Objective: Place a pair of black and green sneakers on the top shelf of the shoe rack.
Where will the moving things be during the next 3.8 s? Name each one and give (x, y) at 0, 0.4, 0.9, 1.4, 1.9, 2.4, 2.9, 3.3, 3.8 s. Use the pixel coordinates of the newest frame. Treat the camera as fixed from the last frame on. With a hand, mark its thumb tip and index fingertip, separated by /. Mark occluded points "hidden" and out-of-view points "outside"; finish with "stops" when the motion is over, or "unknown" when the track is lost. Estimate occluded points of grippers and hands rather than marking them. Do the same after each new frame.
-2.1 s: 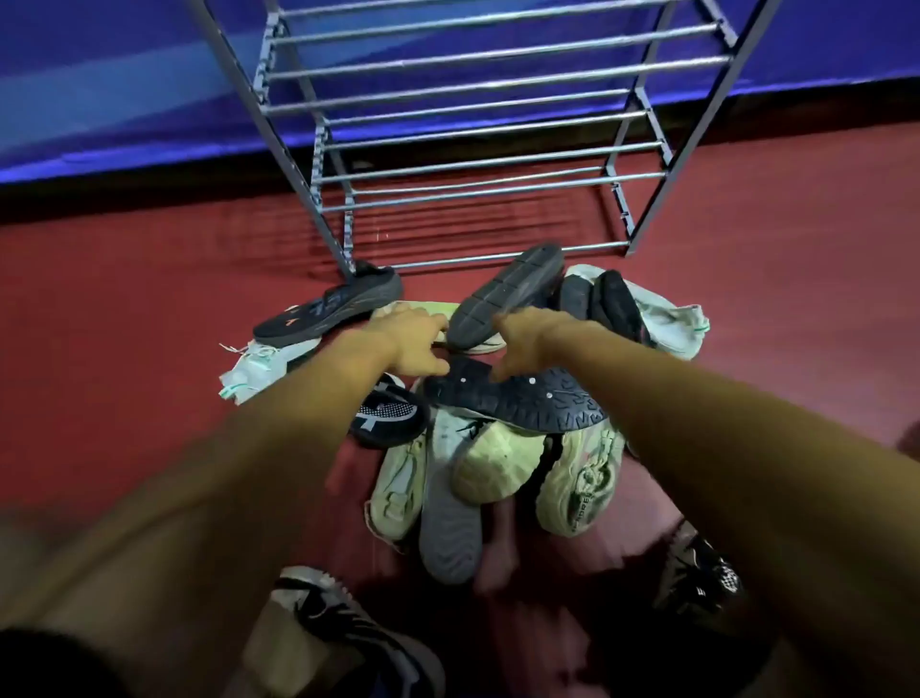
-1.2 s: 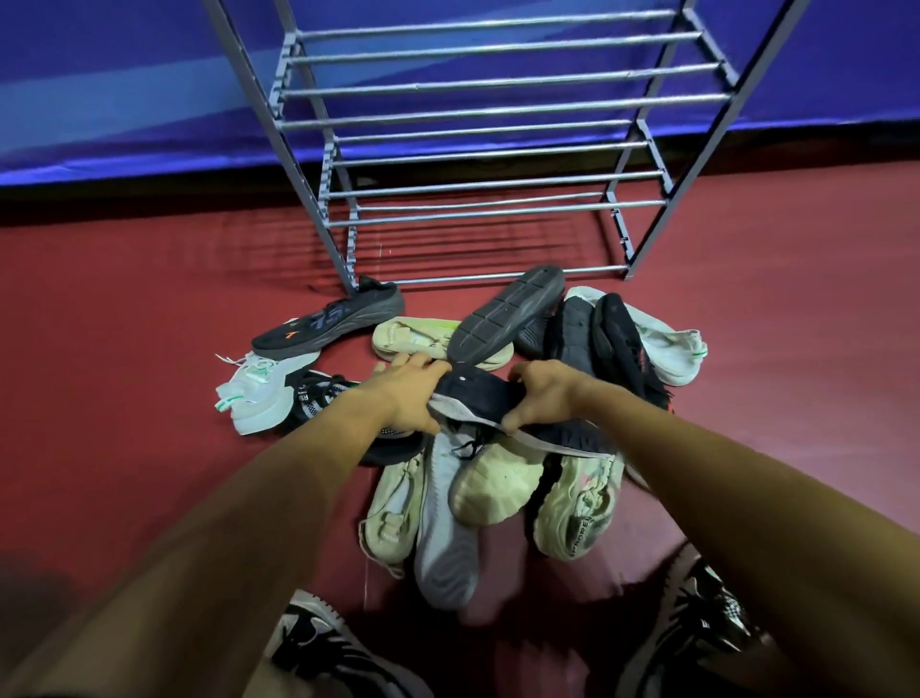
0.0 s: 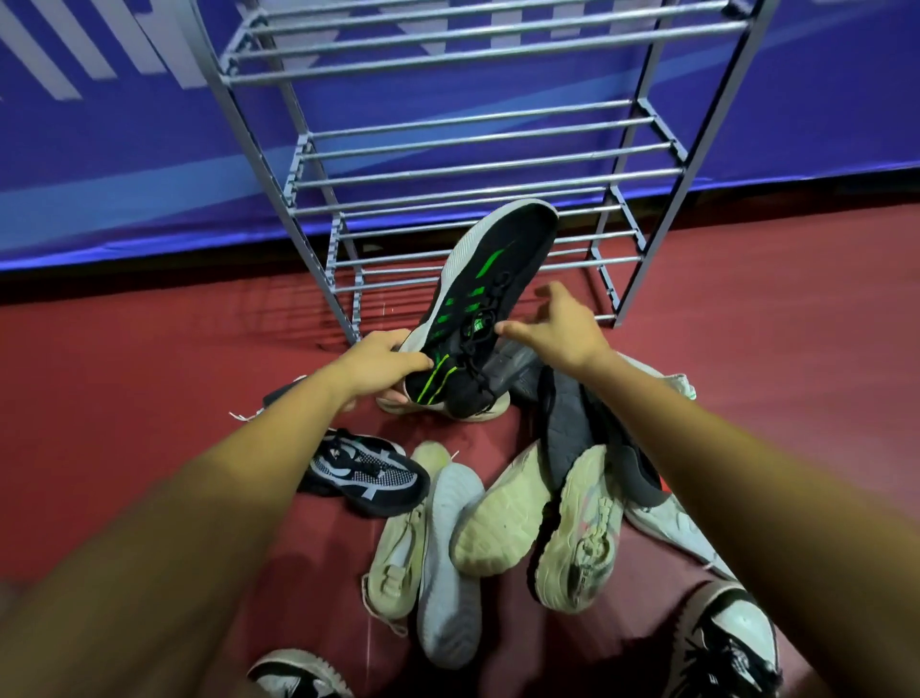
black sneaker with green stripes: (479, 302) (450, 211) (354, 82) (302, 55) (296, 26) (274, 23) (277, 34) stops
left hand: (429, 365)/(433, 359) (409, 326)/(428, 303) (360, 208)/(351, 184) (331, 121)/(324, 127) (294, 72)/(285, 63) (264, 71)/(268, 81) (257, 57)/(271, 91) (356, 282)/(341, 286) (373, 421)/(371, 401)
right hand: (495, 324)/(535, 301) (453, 266)/(478, 213) (383, 132)/(387, 125) (350, 117)/(360, 107) (314, 67)/(329, 89) (284, 50)/(310, 76) (332, 117)/(348, 119) (348, 264)/(367, 260) (383, 418)/(403, 398)

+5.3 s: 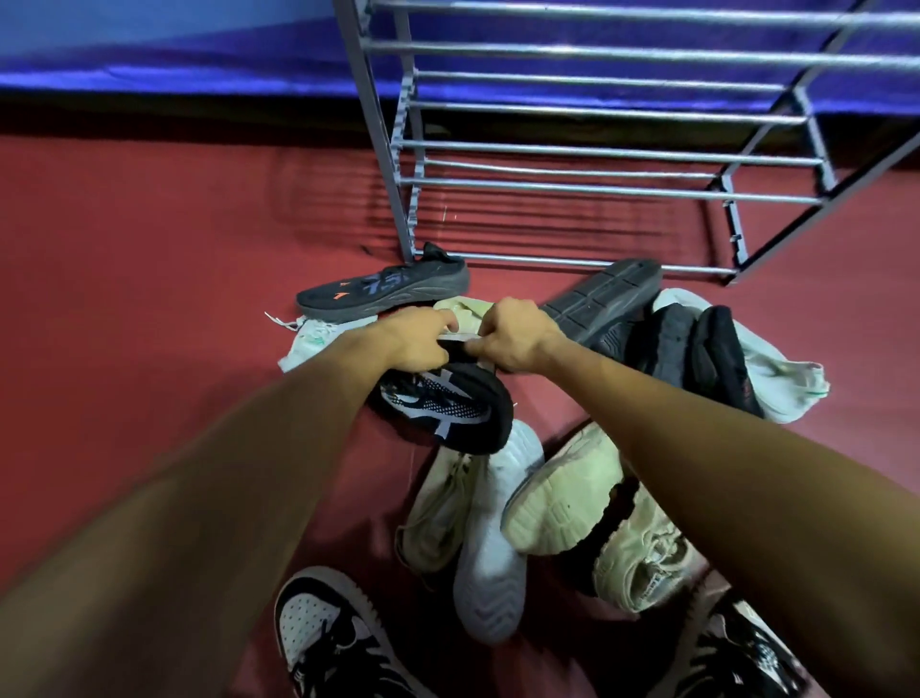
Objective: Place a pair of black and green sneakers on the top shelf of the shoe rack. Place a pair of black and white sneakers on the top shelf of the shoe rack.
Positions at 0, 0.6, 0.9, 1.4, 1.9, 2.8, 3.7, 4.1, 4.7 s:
black sneaker with green stripes: (453, 357) (499, 310) (564, 251) (616, 92) outside outside outside outside outside
left hand: (437, 353)/(453, 324) (519, 276)/(525, 251) (576, 188)/(583, 157) outside outside/(600, 8) outside outside outside outside/(600, 36)
right hand: (465, 345)/(486, 354) (552, 230)/(581, 237) (624, 81)/(642, 74) (652, 162)/(649, 137) outside outside outside outside outside/(666, 34)

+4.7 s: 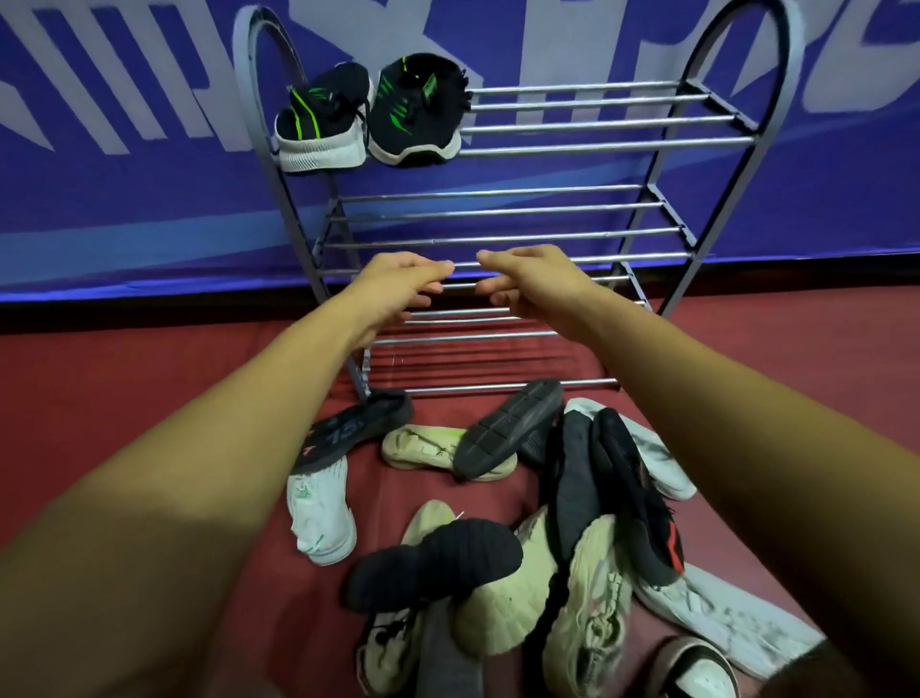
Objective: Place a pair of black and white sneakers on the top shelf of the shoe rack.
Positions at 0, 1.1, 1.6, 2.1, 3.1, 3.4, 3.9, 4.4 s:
black and white mesh sneaker: (433, 564) (465, 562) (473, 550) (461, 535) (478, 440) (494, 366) (520, 283) (501, 263)
left hand: (455, 259)/(448, 272) (458, 601)/(453, 529) (450, 591)/(450, 536) (444, 550)/(448, 520) (474, 422)/(487, 400) (484, 343)/(489, 323) (475, 240)/(487, 254) (442, 245)/(439, 242)
right hand: (478, 253)/(482, 269) (505, 586)/(511, 541) (506, 571)/(512, 532) (483, 523)/(498, 523) (478, 447)/(495, 426) (485, 366)/(494, 355) (513, 288)/(528, 267) (526, 220)/(533, 238)

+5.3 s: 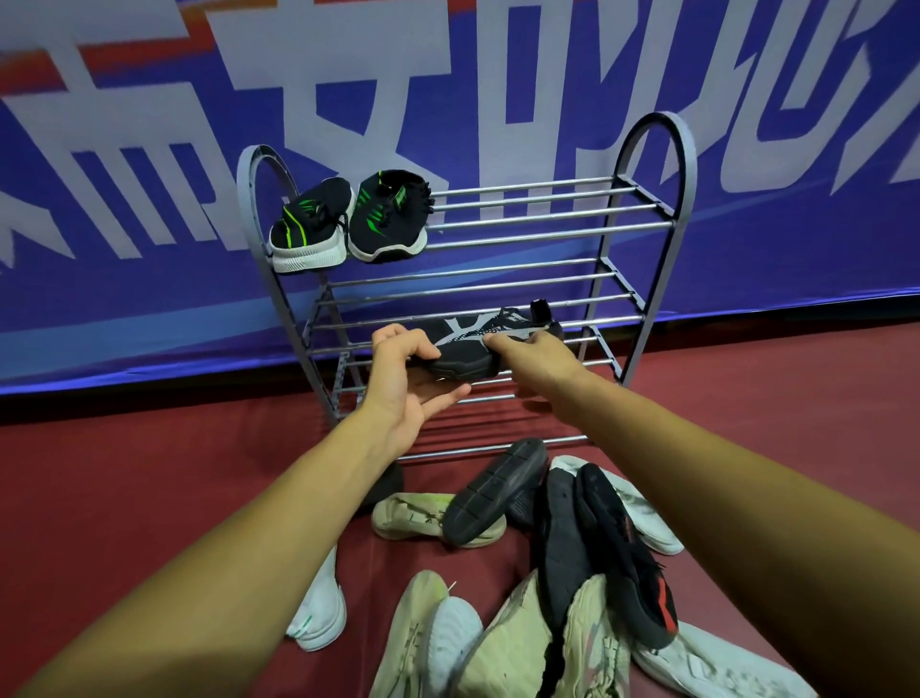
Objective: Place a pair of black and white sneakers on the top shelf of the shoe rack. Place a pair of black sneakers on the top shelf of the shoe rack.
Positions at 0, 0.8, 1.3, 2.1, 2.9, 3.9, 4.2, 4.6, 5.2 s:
black and white mesh sneaker: (482, 341) (487, 324) (469, 261) (460, 225) (460, 209) stops
black and white mesh sneaker: (562, 540) (562, 540) (562, 540) (562, 540) (562, 540) (562, 540) (562, 540) (562, 540) (549, 518)
left hand: (440, 358)/(419, 344) (451, 378)/(464, 348) (457, 309)/(458, 291) (465, 285)/(458, 287) (463, 261)/(463, 267) (466, 391)/(464, 400) (482, 459)/(480, 466) (494, 515)/(491, 523) (508, 530)/(505, 537)
right hand: (484, 335)/(502, 358) (508, 335)/(508, 322) (488, 282)/(486, 298) (482, 272)/(486, 267) (477, 250)/(485, 255) (485, 382)/(495, 392) (494, 474)/(514, 483) (516, 534)/(554, 538) (539, 549)/(567, 531)

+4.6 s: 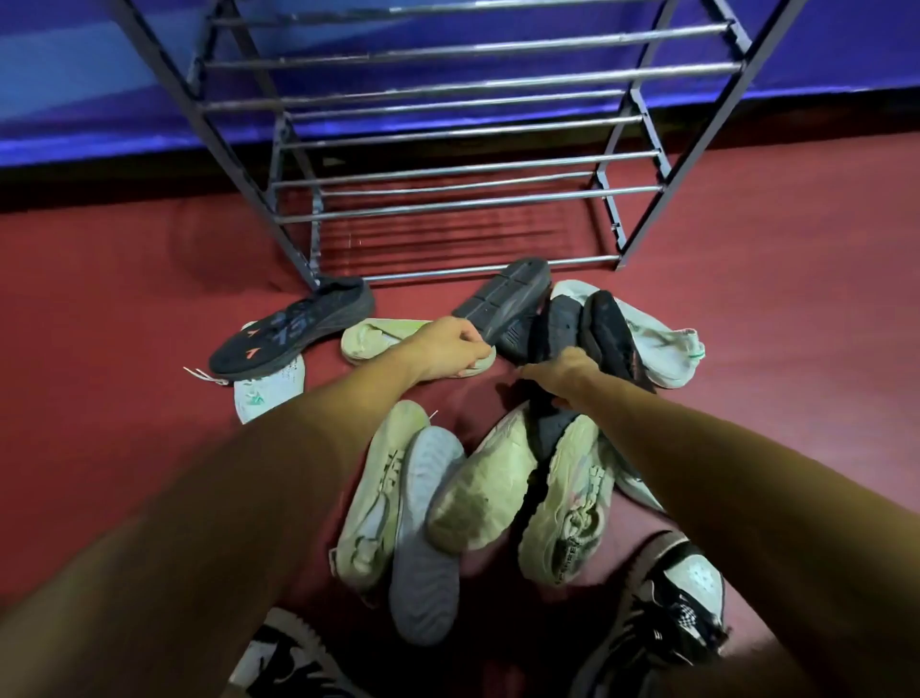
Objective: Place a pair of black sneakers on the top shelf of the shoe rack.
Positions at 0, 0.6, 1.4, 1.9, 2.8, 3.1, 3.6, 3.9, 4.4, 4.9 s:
black and white mesh sneaker: (556, 360) (556, 364) (508, 364) (499, 302) (504, 154) (504, 130) outside outside outside outside
left hand: (485, 350)/(480, 358) (501, 366)/(496, 372) (473, 382)/(499, 352) (483, 321)/(507, 276) (437, 187)/(505, 127) (418, 131)/(473, 35) outside outside/(469, 9) outside outside
right hand: (509, 369)/(551, 373) (533, 384)/(567, 366) (508, 373)/(522, 357) (532, 304)/(538, 284) outside/(616, 24) outside outside outside outside outside

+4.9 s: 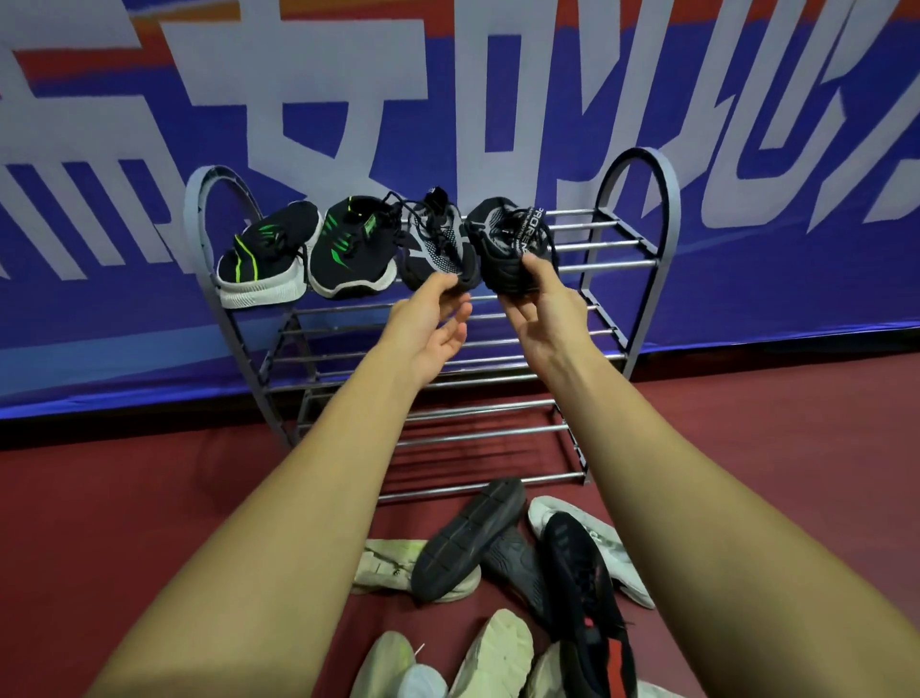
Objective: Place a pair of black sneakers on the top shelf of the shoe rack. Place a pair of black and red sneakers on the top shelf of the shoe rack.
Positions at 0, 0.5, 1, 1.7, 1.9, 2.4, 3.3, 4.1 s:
black and red sneaker: (588, 607) (588, 607) (588, 607) (588, 607) (588, 607) (582, 603) (555, 610) (472, 491)
left hand: (462, 280)/(465, 289) (457, 280)/(462, 288) (473, 299)/(474, 318) (489, 495)/(475, 504) (488, 554)/(473, 558) (487, 649)/(472, 635) (496, 619)/(494, 605) (407, 503)/(417, 452)
right hand: (518, 260)/(514, 271) (517, 247)/(515, 268) (506, 276)/(502, 286) (523, 454)/(530, 457) (521, 534)/(535, 541) (553, 654)/(570, 616) (542, 613)/(550, 585) (522, 518)/(506, 500)

